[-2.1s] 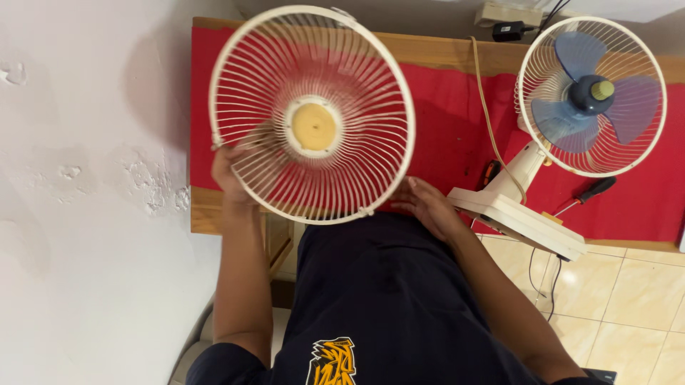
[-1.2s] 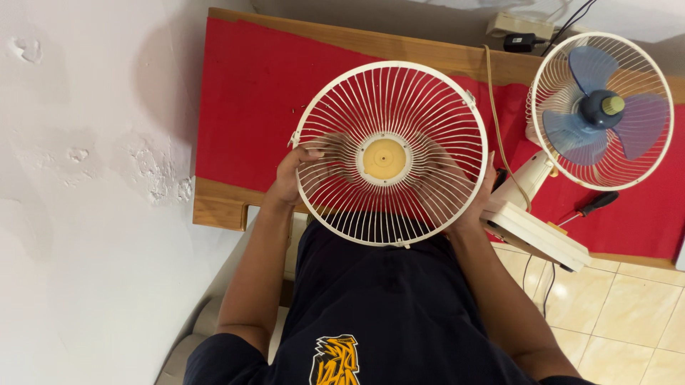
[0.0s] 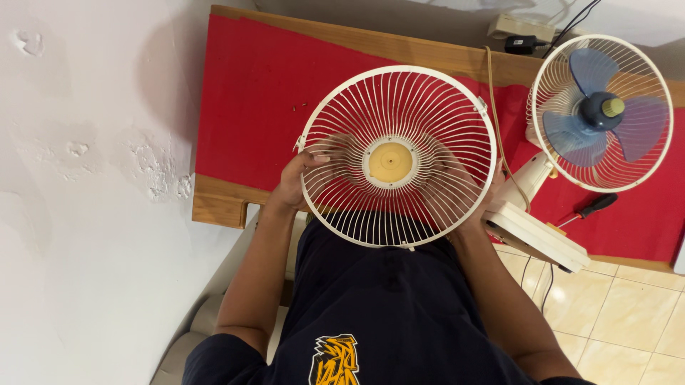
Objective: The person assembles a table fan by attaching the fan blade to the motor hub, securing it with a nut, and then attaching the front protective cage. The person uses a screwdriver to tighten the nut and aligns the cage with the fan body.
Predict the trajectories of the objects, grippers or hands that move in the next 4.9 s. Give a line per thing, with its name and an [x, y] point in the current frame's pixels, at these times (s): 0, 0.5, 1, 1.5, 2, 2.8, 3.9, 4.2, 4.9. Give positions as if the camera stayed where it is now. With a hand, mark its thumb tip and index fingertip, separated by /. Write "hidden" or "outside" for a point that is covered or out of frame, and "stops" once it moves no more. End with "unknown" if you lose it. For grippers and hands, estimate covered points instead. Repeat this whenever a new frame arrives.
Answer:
white front fan cage with yellow center: [393, 160] [391, 158] [359, 156] [302, 150] [246, 160] [247, 146] [359, 125] [398, 122] [415, 131]
tiny dark screw: hidden hidden hidden hidden hidden hidden [441, 113] [386, 140] [381, 139]
left hand: [321, 157]/[350, 140] [319, 156]/[348, 140] [291, 162]/[319, 145] [239, 176]/[255, 152] [185, 208]/[199, 173] [183, 189]/[198, 156] [288, 144]/[313, 119] [330, 141]/[353, 116] [345, 149]/[366, 122]
right hand: [504, 162]/[427, 141] [502, 161]/[427, 141] [457, 135]/[392, 130] [372, 97]/[357, 105] [338, 102]/[334, 97] [362, 91]/[367, 86] [451, 117]/[453, 116] [397, 143]/[389, 137] [387, 137]/[399, 111]

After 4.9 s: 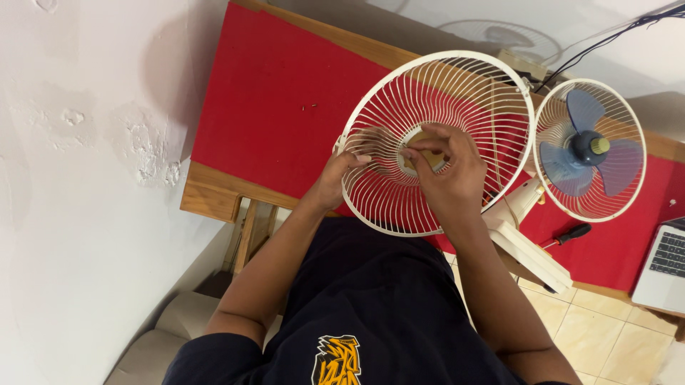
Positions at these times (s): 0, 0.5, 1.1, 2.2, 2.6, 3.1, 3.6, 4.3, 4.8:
white front fan cage with yellow center: [430, 148] [434, 156] [436, 160] [424, 156] [425, 150] [412, 147] [400, 145] stops
long screwdriver with black handle and red collar: [564, 237] [564, 237] [564, 237] [564, 237] [577, 233] outside [571, 242] [566, 231] [566, 231]
tiny dark screw: [402, 152] [403, 157] [407, 162] [401, 151] [402, 146] [389, 143] [375, 143] stops
left hand: [362, 156]/[382, 133] [367, 164]/[386, 140] [365, 164]/[389, 144] [356, 159]/[380, 138] [354, 155]/[379, 137] [343, 151]/[369, 133] [331, 153]/[355, 135] stops
right hand: [408, 150]/[425, 127] [412, 152]/[426, 140] [418, 159]/[423, 150] outside [583, 214]/[600, 219] outside [577, 228]/[597, 228] [480, 204]/[476, 206] [480, 213]/[488, 191]

